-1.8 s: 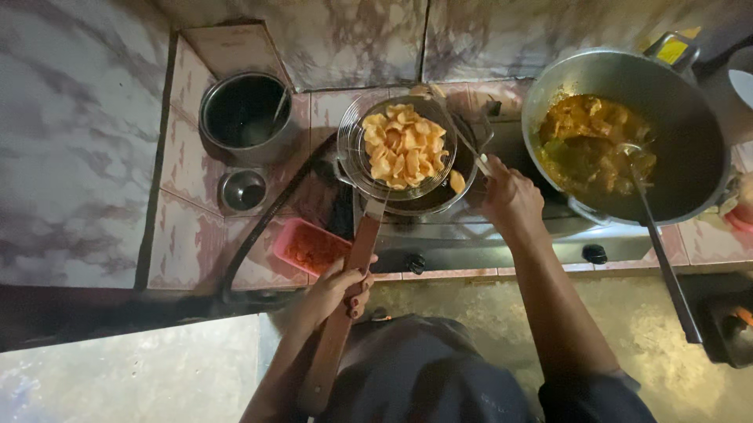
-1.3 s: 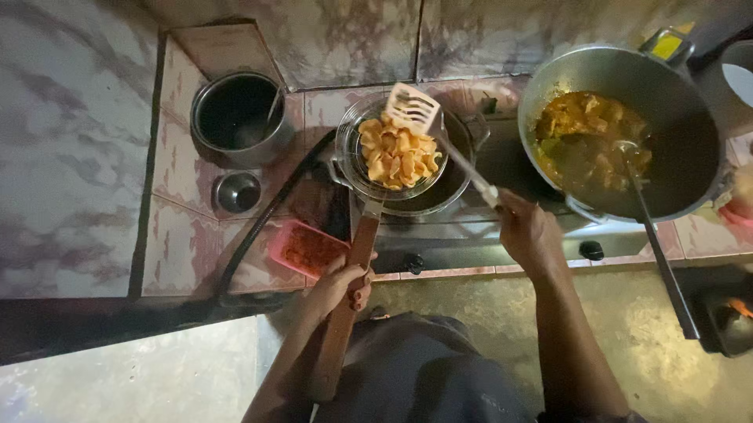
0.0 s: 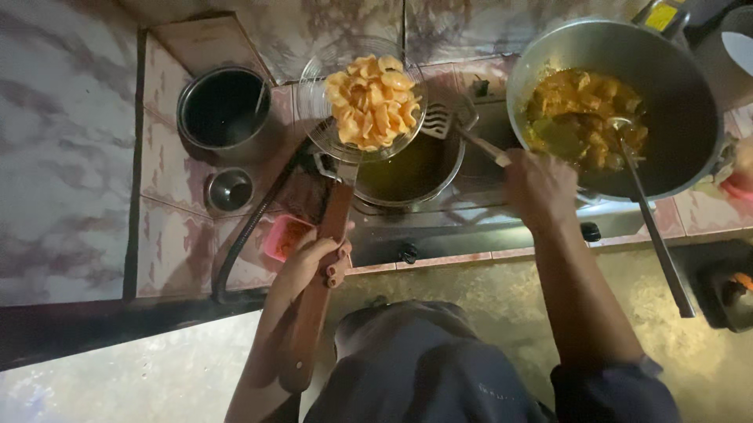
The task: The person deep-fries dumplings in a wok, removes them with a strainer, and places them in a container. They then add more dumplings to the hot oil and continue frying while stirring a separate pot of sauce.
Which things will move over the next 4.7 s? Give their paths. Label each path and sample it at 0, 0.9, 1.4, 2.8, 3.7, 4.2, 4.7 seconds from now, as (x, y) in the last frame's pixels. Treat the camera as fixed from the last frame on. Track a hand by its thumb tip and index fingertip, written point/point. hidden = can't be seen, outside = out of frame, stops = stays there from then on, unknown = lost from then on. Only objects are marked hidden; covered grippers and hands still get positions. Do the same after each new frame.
wire strainer with wooden handle: (351, 159) (343, 156) (364, 179) (369, 169) (180, 123) (169, 122) (165, 122)
slotted metal spatula with white handle: (473, 139) (453, 151) (489, 123) (353, 209) (153, 150) (151, 148) (149, 139)
left hand: (336, 241)/(353, 225) (332, 241)/(346, 222) (357, 253)/(362, 246) (354, 213)/(378, 221) (192, 170)/(213, 181) (181, 176)/(200, 175) (169, 187)/(205, 173)
right hand: (516, 166)/(512, 170) (501, 171)/(496, 165) (541, 161)/(539, 152) (344, 320)/(314, 277) (183, 226)/(154, 191) (178, 222)/(154, 185) (180, 206)/(151, 177)

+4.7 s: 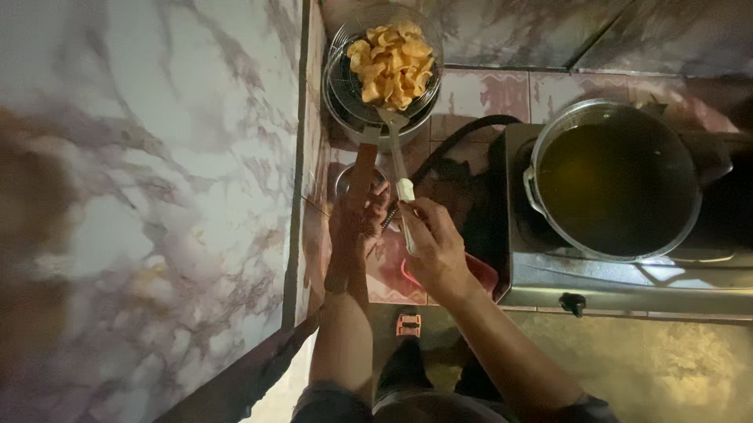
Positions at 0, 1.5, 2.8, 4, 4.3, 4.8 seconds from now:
slotted metal spatula with white handle: (398, 153) (566, 226) (581, 216) (593, 217) (550, 219) (664, 249)
handful of orange cracker-like dumplings: hidden (453, 291) (479, 281) (624, 227) stops
left hand: (339, 190)/(382, 181) (516, 262)/(505, 244) (527, 255)/(517, 243) (545, 272)/(527, 253) (538, 282)/(532, 245) (608, 351)/(602, 305)
right hand: (410, 235)/(401, 202) (447, 286)/(438, 264) (488, 274)/(485, 269) (587, 281)/(586, 277) (510, 274)/(503, 265) (667, 315)/(661, 316)

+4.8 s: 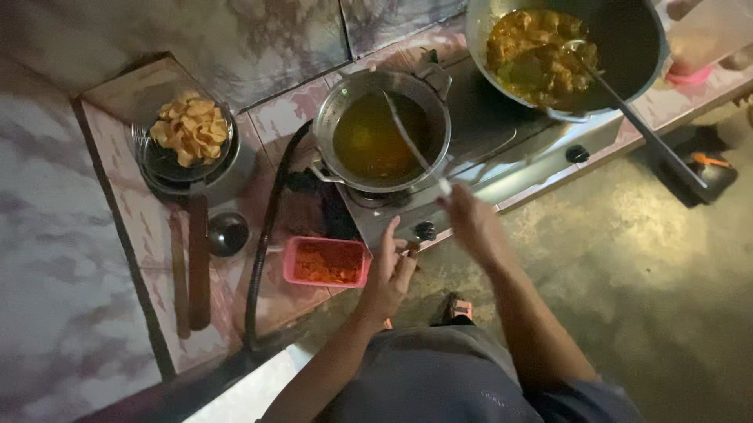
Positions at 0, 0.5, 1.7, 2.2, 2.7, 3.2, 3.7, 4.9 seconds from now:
slotted metal spatula with white handle: (414, 150) (476, 156) (411, 140) (466, 143) (442, 148) (414, 116) (428, 141) (418, 123)
handful of orange cracker-like dumplings: (381, 150) (381, 150) (373, 140) (387, 128) (379, 133) (372, 126) (378, 126) (372, 123)
left hand: (412, 255)/(396, 220) (386, 270)/(367, 250) (321, 250)/(296, 232) (320, 230)/(299, 212) (318, 231)/(294, 213) (313, 242)/(289, 227) (320, 237)/(296, 221) (317, 245)/(293, 230)
right hand: (443, 200)/(450, 202) (524, 172)/(526, 157) (451, 166)/(448, 155) (529, 162)/(516, 152) (491, 165)/(489, 157) (459, 139)/(449, 130) (478, 162)/(467, 150) (466, 141)/(455, 134)

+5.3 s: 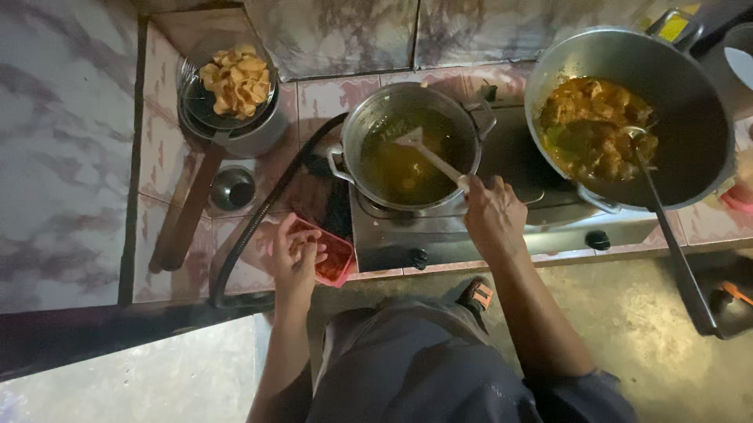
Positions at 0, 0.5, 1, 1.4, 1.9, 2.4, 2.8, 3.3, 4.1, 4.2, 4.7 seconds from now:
slotted metal spatula with white handle: (439, 162) (472, 195) (485, 202) (454, 168) (445, 169) (495, 192) (483, 193) (468, 164) (453, 182) (461, 173) (465, 152)
handful of orange cracker-like dumplings: (409, 162) (413, 155) (417, 160) (411, 162) (419, 157) (420, 157) (415, 153) (404, 150) stops
left hand: (311, 240)/(294, 216) (324, 234)/(307, 210) (321, 233)/(307, 208) (311, 238)/(294, 212) (310, 239)/(295, 212) (320, 235)/(304, 210) (319, 234)/(304, 210) (313, 240)/(296, 213) stops
right hand: (471, 198)/(469, 181) (514, 228)/(510, 216) (542, 237)/(530, 228) (493, 200)/(484, 188) (483, 202)/(473, 182) (548, 220)/(536, 215) (528, 223)/(524, 209) (505, 194)/(500, 182) (492, 210)/(495, 200) (499, 210)/(498, 202) (502, 191)/(494, 187)

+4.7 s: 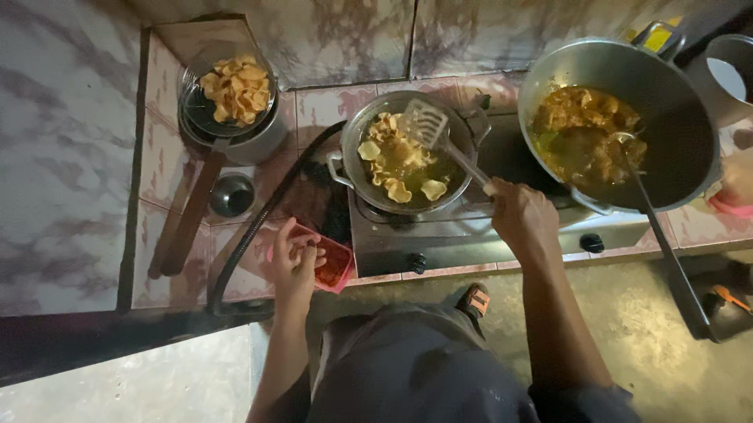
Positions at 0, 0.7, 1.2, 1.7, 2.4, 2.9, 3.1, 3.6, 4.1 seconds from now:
slotted metal spatula with white handle: (461, 159) (458, 165) (440, 171) (484, 158) (453, 174) (450, 178) (449, 177) (470, 186) (460, 181)
handful of orange cracker-like dumplings: (397, 159) (400, 163) (402, 175) (403, 165) (394, 166) (393, 167) (395, 165) stops
right hand: (499, 197)/(491, 192) (499, 193)/(484, 180) (467, 191)/(470, 189) (530, 196)/(526, 194) (499, 197)/(490, 193) (484, 196)/(475, 197) (488, 198)/(479, 193) (504, 209)/(497, 208) (496, 202)/(486, 194)

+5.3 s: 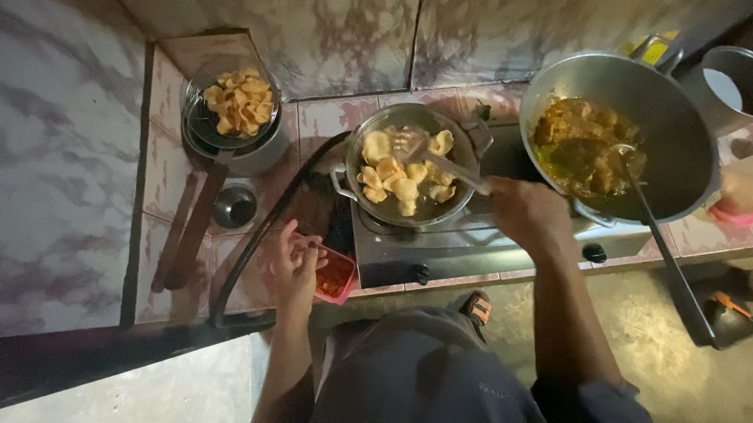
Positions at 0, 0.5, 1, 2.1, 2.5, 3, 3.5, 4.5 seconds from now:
slotted metal spatula with white handle: (451, 168) (448, 191) (469, 166) (484, 153) (457, 181) (455, 172) (439, 194) (479, 160)
handful of orange cracker-like dumplings: (404, 172) (419, 159) (403, 169) (413, 165) (403, 169) (403, 184) (413, 165) (413, 170)
right hand: (500, 199)/(488, 192) (480, 212)/(475, 207) (524, 189)/(511, 184) (527, 184)/(515, 167) (491, 200)/(491, 190) (512, 203)/(503, 188) (485, 215)/(477, 208) (526, 192)/(513, 179)

